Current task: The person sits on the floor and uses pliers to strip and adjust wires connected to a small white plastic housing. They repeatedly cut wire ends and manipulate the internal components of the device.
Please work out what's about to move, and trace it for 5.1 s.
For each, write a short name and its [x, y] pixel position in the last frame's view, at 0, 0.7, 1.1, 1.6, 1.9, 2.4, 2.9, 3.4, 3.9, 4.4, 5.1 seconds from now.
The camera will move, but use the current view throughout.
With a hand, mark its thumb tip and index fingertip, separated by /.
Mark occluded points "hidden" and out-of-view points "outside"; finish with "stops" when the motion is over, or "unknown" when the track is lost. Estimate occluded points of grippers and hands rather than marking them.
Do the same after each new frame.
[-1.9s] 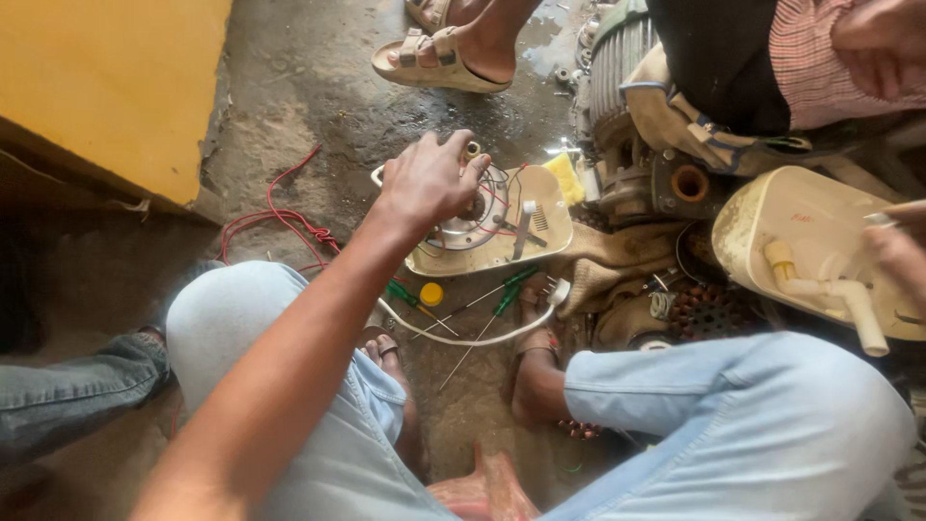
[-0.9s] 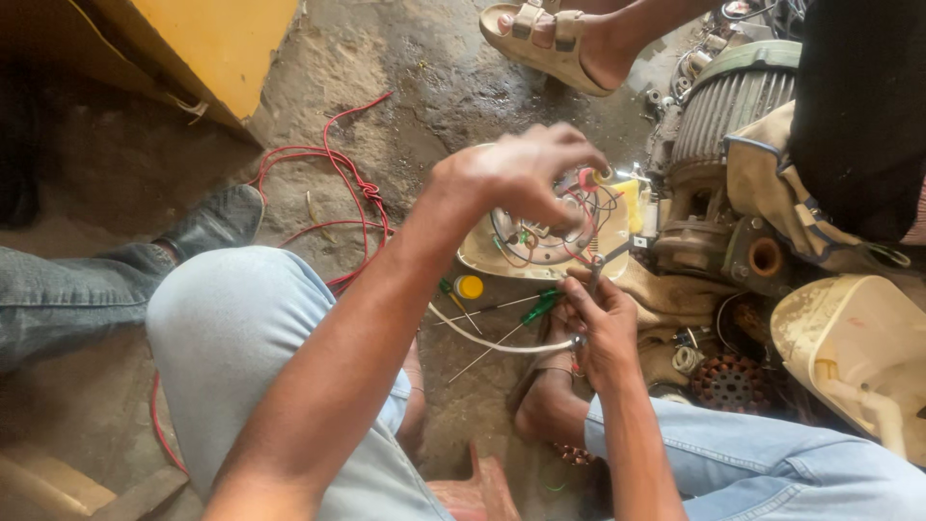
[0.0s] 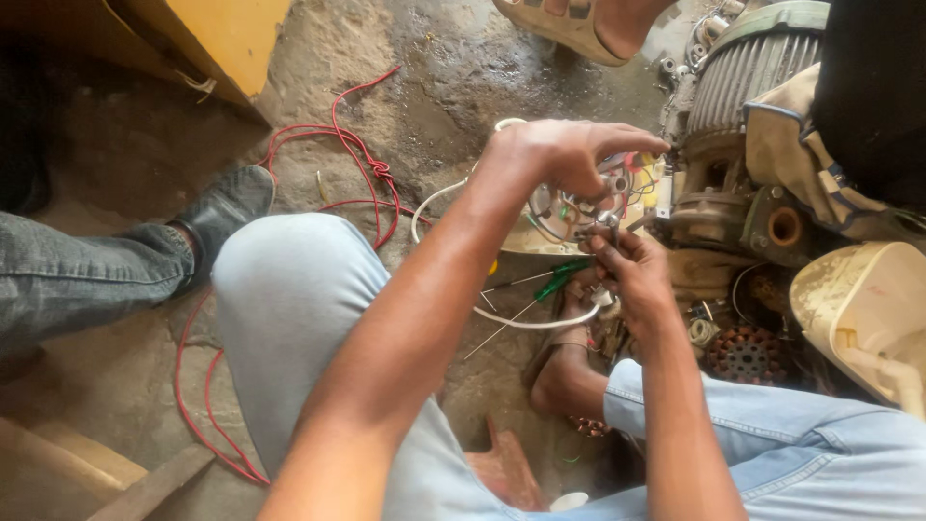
white plastic housing with motor and wires: [576, 200] [564, 190] [588, 172] [591, 162] [580, 179] [580, 181] [573, 181] [579, 182] stops
left hand: [597, 200]/[671, 146] [621, 219]/[684, 161] [635, 228]/[690, 176] [638, 228]/[688, 174] [624, 208]/[679, 169] [642, 188]/[674, 149] [638, 180]/[672, 147] [645, 180]/[676, 145] [644, 181]/[674, 145] [648, 179]/[675, 146] [625, 179]/[672, 144]
right hand: [595, 243]/[591, 235] [604, 245]/[599, 237] [600, 261]/[608, 250] [601, 261]/[609, 249] [595, 247]/[604, 232] [597, 235]/[595, 214] [609, 246]/[599, 229] [593, 229]/[597, 221] [590, 235]/[598, 211] [581, 230]/[594, 219] [577, 234]/[599, 232]

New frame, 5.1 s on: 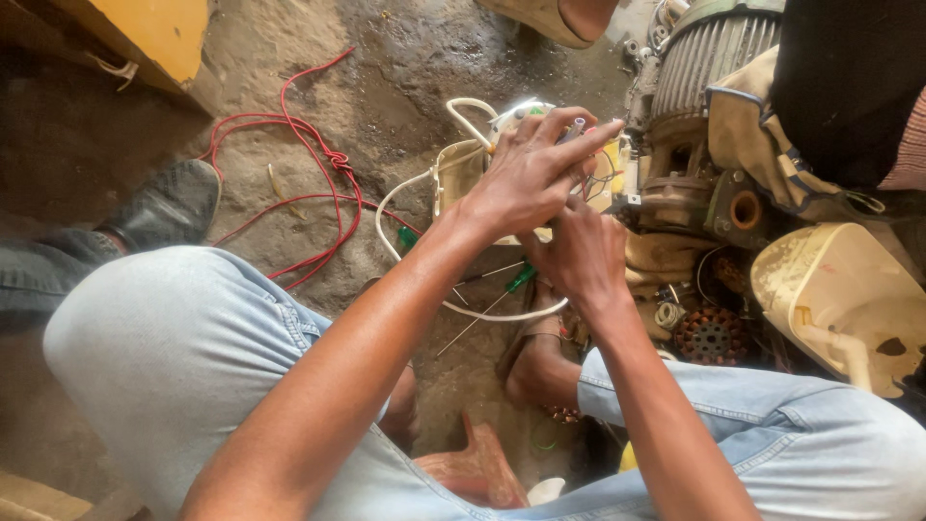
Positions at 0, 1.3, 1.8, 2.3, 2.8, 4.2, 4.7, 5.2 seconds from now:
white plastic housing with motor and wires: [527, 177] [530, 179] [527, 180] [538, 183] [542, 184] [557, 191] stops
left hand: [572, 166]/[618, 127] [586, 167]/[611, 128] [583, 167]/[611, 126] [584, 167]/[611, 129] [584, 170]/[611, 131] [591, 152]/[610, 131] [593, 145]/[605, 128] [589, 140]/[597, 124]
right hand: [526, 226]/[550, 221] [527, 213]/[548, 228] [526, 222]/[545, 229] [526, 222]/[545, 220] [531, 212]/[536, 227] [540, 231]/[531, 244] [534, 228]/[526, 244] [501, 217]/[485, 209]

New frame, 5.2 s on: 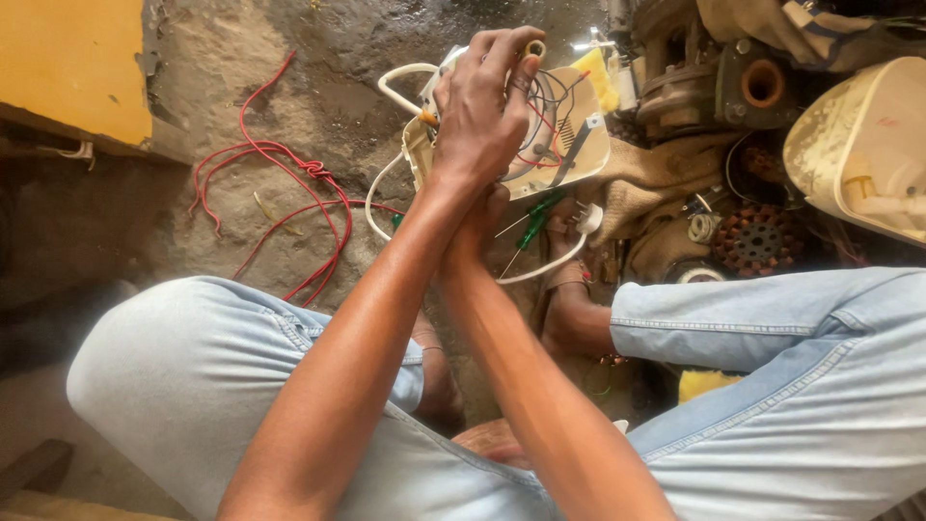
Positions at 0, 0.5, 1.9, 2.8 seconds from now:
right hand: [479, 177]/[461, 174] [500, 183]/[490, 191] [487, 181]/[477, 172] [517, 168]/[534, 165]

